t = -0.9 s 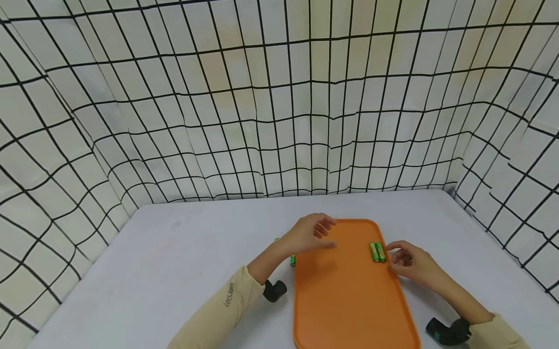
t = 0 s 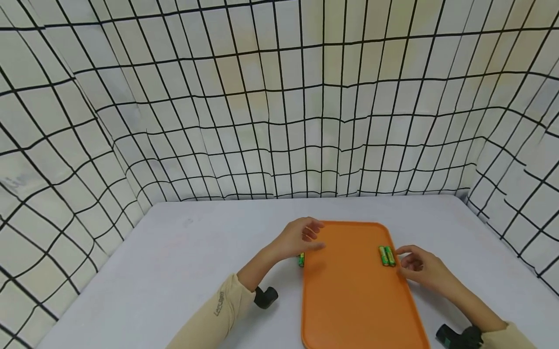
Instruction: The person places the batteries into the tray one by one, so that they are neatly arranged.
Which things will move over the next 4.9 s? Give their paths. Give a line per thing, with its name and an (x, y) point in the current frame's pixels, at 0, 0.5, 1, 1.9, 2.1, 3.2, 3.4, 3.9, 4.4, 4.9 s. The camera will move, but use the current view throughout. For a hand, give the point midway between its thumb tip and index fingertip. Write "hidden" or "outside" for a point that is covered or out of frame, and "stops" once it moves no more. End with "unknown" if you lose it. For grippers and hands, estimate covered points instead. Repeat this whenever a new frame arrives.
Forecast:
green and yellow battery: (289, 246) (289, 246) (289, 246) (289, 246) (289, 246) (287, 244) (287, 243) (290, 242) (299, 241) (311, 240)
left hand: (313, 236) (301, 237) (290, 241) (281, 244) (281, 246) (280, 245) (280, 244) (282, 242) (290, 242) (303, 241)

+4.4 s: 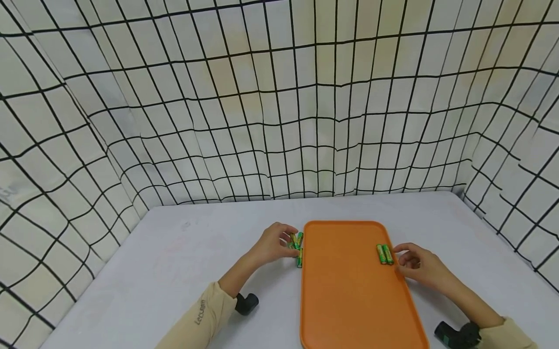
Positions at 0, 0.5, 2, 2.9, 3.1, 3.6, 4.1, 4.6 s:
green and yellow battery: (296, 241) (308, 241) (345, 243) (363, 247) (366, 249) (371, 254) (376, 254) (379, 253)
left hand: (287, 243) (301, 242) (337, 244) (355, 248) (358, 250) (364, 256) (367, 254) (370, 254)

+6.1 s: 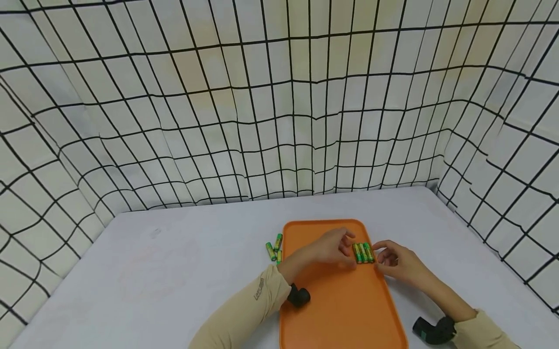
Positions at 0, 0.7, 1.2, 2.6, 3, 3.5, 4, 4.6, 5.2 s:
left hand: (344, 250) (339, 247) (324, 243) (283, 241) (273, 246) (265, 249) (261, 251) stops

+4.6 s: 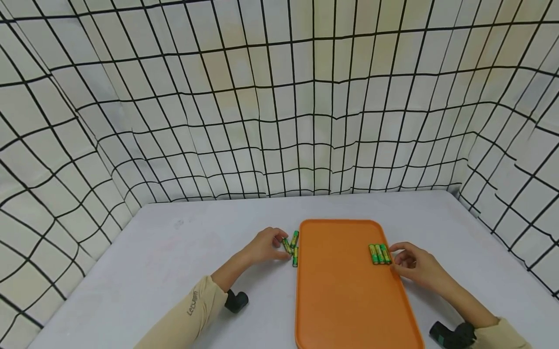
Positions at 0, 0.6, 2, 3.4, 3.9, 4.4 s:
green and yellow battery: (287, 246) (287, 247) (299, 239) (333, 240) (344, 238) (360, 239)
left hand: (278, 247) (277, 248) (290, 240) (321, 240) (332, 239) (349, 240)

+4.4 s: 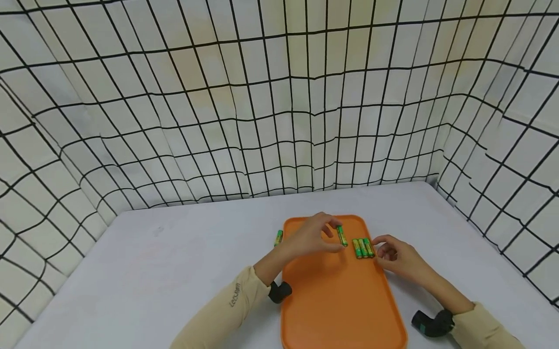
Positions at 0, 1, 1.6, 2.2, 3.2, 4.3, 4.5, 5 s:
green and yellow battery: (341, 236) (354, 245) (353, 246) stops
left hand: (331, 237) (343, 245) (343, 247) (341, 247) (342, 246) (333, 239) (331, 236) (318, 234)

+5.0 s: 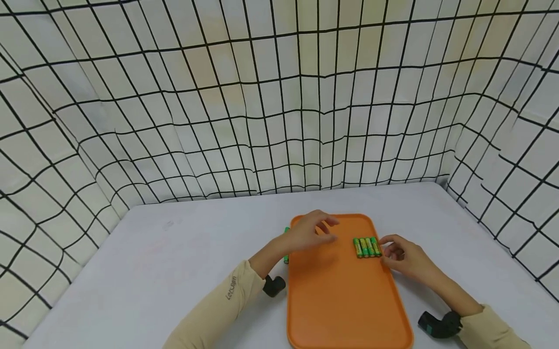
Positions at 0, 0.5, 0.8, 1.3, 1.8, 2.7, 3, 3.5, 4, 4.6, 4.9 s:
green and yellow battery: (286, 232) (286, 232) (286, 232) (286, 232) (286, 232) (286, 235) (285, 235) (281, 236) (283, 234) (293, 234) (299, 236)
left hand: (326, 231) (309, 227) (299, 228) (285, 229) (279, 231) (276, 236) (275, 237) (272, 238) (273, 236) (284, 236) (290, 237)

